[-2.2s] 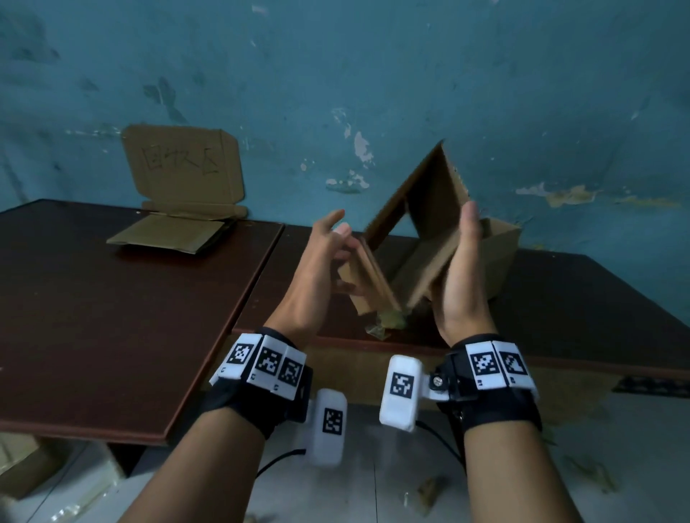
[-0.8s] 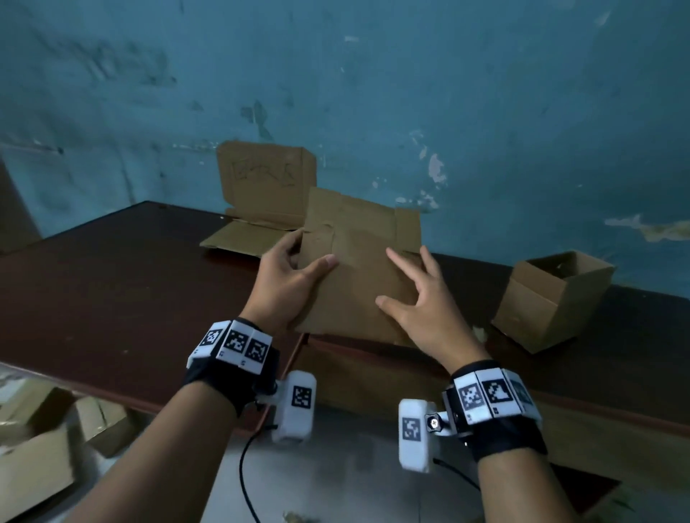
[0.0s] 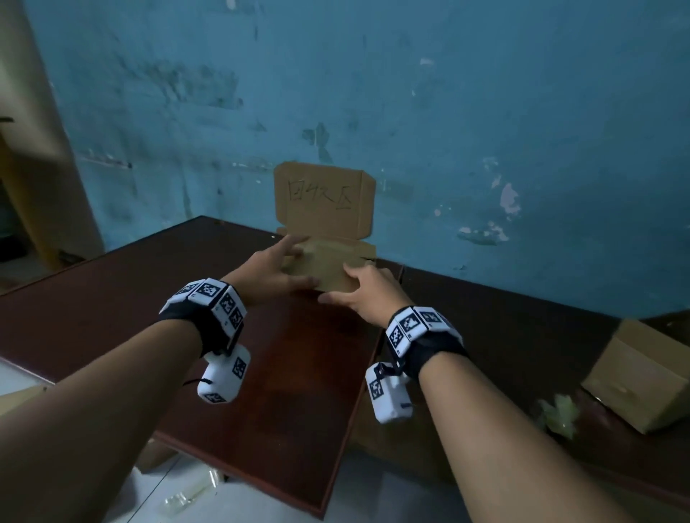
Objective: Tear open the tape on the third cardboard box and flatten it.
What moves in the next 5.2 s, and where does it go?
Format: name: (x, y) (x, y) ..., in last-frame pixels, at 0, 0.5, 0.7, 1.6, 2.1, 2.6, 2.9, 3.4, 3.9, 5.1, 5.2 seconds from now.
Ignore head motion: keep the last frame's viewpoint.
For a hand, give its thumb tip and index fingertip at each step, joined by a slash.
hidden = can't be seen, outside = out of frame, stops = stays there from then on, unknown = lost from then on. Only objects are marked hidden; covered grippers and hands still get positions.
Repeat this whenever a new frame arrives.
larger brown cardboard box: (327, 262) (306, 256) (303, 241) (312, 259) (315, 258) (324, 257) (301, 257) stops
small brown cardboard box: (645, 373) (645, 373) (645, 373) (645, 373) (645, 373) (645, 373) (645, 373) (645, 373) (645, 373) (631, 310) (599, 302)
strip of clear packing tape: hidden hidden hidden hidden hidden hidden hidden hidden hidden (629, 349) (605, 351)
left hand: (317, 281)/(308, 236) (276, 263)/(289, 242) (281, 244)/(286, 224) (298, 274)/(285, 238) (298, 272)/(288, 251) (315, 265)/(302, 245) (368, 271)/(355, 248) (501, 306)/(479, 273) (675, 408)/(595, 334) (624, 326)/(595, 310) (569, 331)/(563, 312)
right hand: (317, 295)/(350, 262) (315, 272)/(325, 271) (326, 258)/(330, 253) (308, 275)/(326, 272) (319, 279)/(337, 265) (346, 273)/(366, 258) (383, 283)/(404, 267) (517, 315)/(529, 297) outside (683, 365)/outside (666, 358)/(673, 314)

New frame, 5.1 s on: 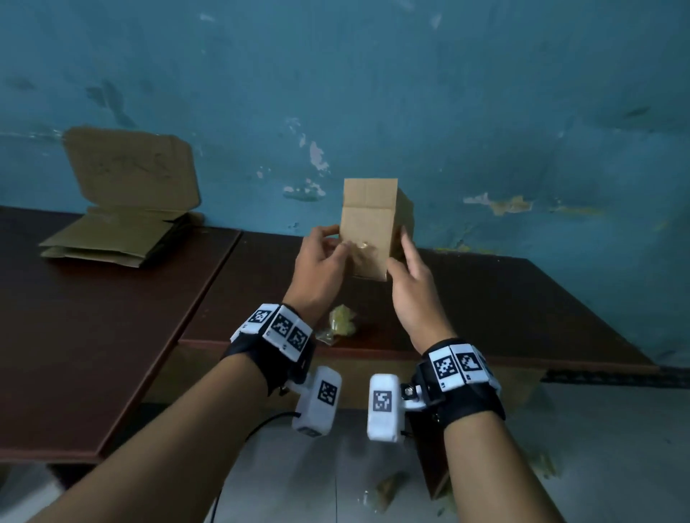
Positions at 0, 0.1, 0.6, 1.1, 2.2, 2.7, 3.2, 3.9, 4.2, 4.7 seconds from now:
small brown cardboard box: (373, 228) (352, 225) (296, 225) (304, 227) (297, 229) (311, 230) (310, 234) (315, 238) (314, 241) (320, 241)
strip of clear packing tape: (364, 254) (348, 258) (289, 264) (295, 267) (288, 266) (296, 277) (299, 296) stops
left hand: (354, 236)/(345, 230) (323, 248)/(322, 235) (279, 262)/(270, 233) (283, 260)/(264, 243) (266, 251)/(264, 270) (294, 286)/(273, 275) (292, 283)/(265, 277) (283, 280)/(273, 275) (277, 282)/(273, 291) (272, 273)/(283, 284)
right hand: (391, 257)/(403, 225) (378, 254)/(386, 223) (312, 253)/(308, 210) (299, 293)/(301, 264) (295, 264)/(300, 277) (300, 284)/(312, 272) (304, 273)/(309, 232) (304, 278)/(319, 223) (304, 284)/(319, 226) (317, 279)/(329, 226)

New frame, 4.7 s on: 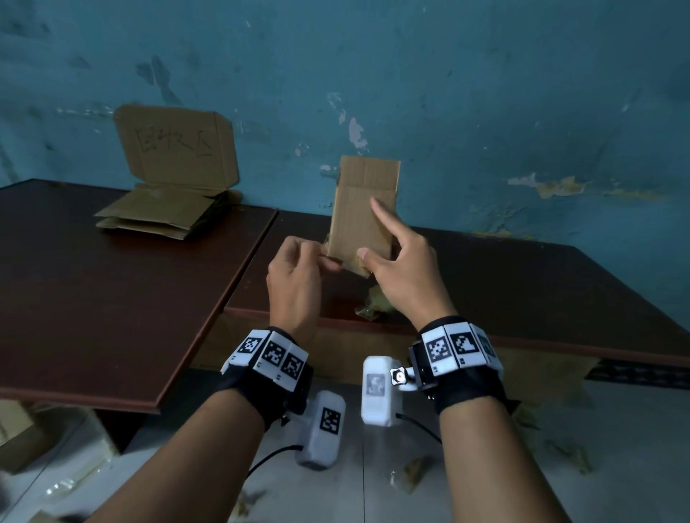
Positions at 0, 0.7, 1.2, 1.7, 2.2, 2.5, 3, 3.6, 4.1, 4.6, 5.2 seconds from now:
small brown cardboard box: (362, 212) (362, 209) (378, 213) (377, 212) (374, 205) (378, 205) (364, 201) (362, 201) (368, 211) stops
strip of clear packing tape: (347, 265) (351, 268) (360, 260) (363, 263) (359, 262) (362, 259) (365, 258) (354, 252) (360, 268) (369, 266) (372, 262)
left hand: (316, 242)/(326, 253) (320, 252)/(330, 242) (345, 249)/(341, 249) (354, 252)/(335, 272) (349, 259)/(339, 272) (355, 255)/(347, 250) (365, 256)/(352, 262) (357, 259)/(341, 271) (358, 262)/(340, 278) (371, 271)/(354, 282) (376, 275)/(364, 280)
right hand: (360, 250)/(374, 196) (369, 240)/(374, 192) (394, 238)/(403, 195) (378, 238)/(395, 189) (367, 250)/(387, 189) (368, 250)/(394, 191) (374, 241)/(401, 194) (357, 242)/(390, 201) (357, 243)/(381, 217) (375, 247)/(373, 234) (385, 245)/(395, 219)

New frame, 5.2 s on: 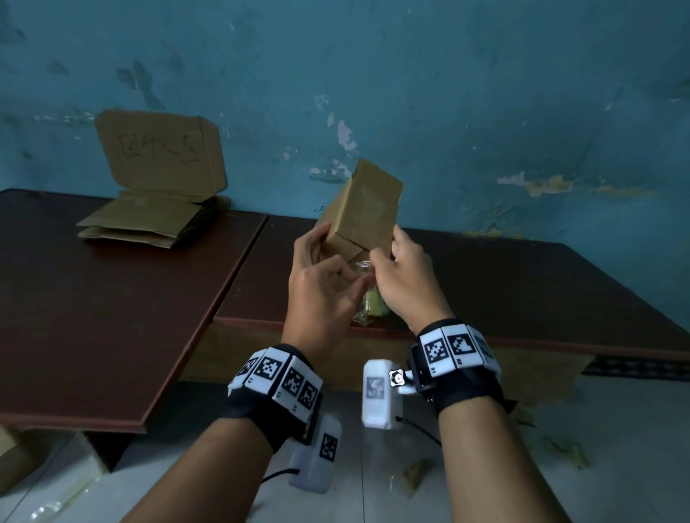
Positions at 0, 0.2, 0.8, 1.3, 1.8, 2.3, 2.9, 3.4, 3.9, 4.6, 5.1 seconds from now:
small brown cardboard box: (362, 213) (361, 212) (359, 218) (363, 222) (368, 236) (371, 227) (341, 215) (355, 224) (354, 227) (341, 221) (343, 222)
strip of clear packing tape: (364, 266) (364, 266) (361, 263) (362, 270) (366, 278) (372, 275) (349, 255) (349, 258) (352, 257) (340, 250) (341, 251)
left hand: (369, 279)/(357, 285) (371, 279)/(358, 285) (370, 273)/(341, 254) (362, 277)/(355, 272) (369, 286)/(351, 296) (373, 287)/(360, 287) (353, 274)/(326, 270) (352, 273)/(332, 278) (346, 270)/(327, 276) (324, 259)/(307, 274) (327, 260)/(309, 272)
right hand: (377, 248)/(386, 222) (382, 245)/(395, 218) (376, 242)/(383, 223) (364, 251)/(374, 236) (370, 264)/(382, 268) (390, 253)/(388, 246) (397, 247)/(376, 244) (366, 230)/(381, 241) (389, 244)/(391, 250) (370, 243)/(379, 247) (371, 244)/(380, 249)

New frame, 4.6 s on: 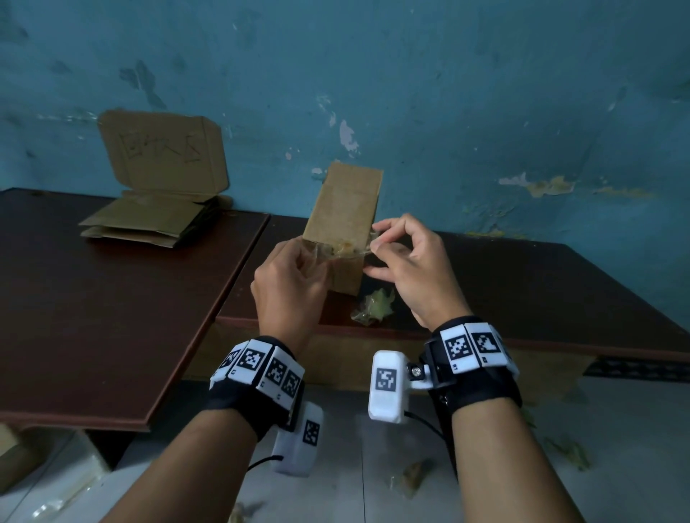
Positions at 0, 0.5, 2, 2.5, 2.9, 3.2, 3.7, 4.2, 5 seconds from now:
small brown cardboard box: (344, 221) (345, 222) (327, 243) (338, 242) (340, 244) (339, 244) (338, 247) (341, 245) (335, 245)
strip of clear packing tape: (343, 250) (343, 251) (331, 248) (337, 247) (339, 247) (335, 246) (337, 248) (338, 246) (337, 236)
left hand: (327, 259)/(310, 274) (329, 260)/(312, 272) (327, 252)/(328, 251) (327, 249)/(346, 269) (331, 251)/(324, 251) (331, 246)/(338, 256) (308, 242)/(327, 245) (327, 242)/(337, 256) (338, 238)/(336, 245)
right hand: (373, 243)/(382, 247) (373, 245)/(382, 250) (349, 251)/(349, 252) (347, 250)/(344, 244) (342, 255)/(353, 244) (336, 272)/(342, 242) (348, 252)/(351, 255) (344, 247)/(346, 263) (346, 231)/(339, 245)

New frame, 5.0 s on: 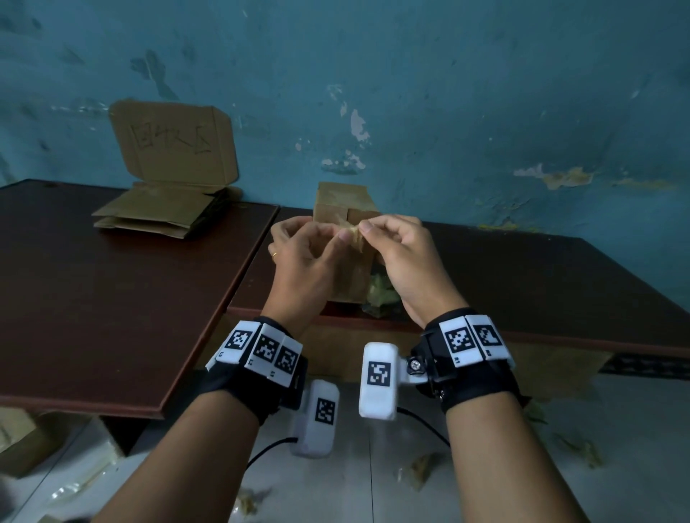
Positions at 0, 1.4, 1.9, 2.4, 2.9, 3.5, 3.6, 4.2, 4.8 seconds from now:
left hand: (351, 228)/(348, 236) (345, 234)/(337, 233) (350, 222)/(341, 227) (354, 239)/(344, 211) (339, 223)/(338, 232) (349, 243)/(343, 215) (353, 240)/(348, 221) (341, 226)/(337, 226) (347, 230)/(341, 224)
right hand: (359, 221)/(352, 235) (348, 241)/(342, 209) (357, 225)/(356, 221) (364, 223)/(363, 229) (349, 237)/(355, 206) (356, 226)/(358, 230) (358, 224)/(358, 235) (350, 236)/(354, 225) (354, 220)/(358, 228)

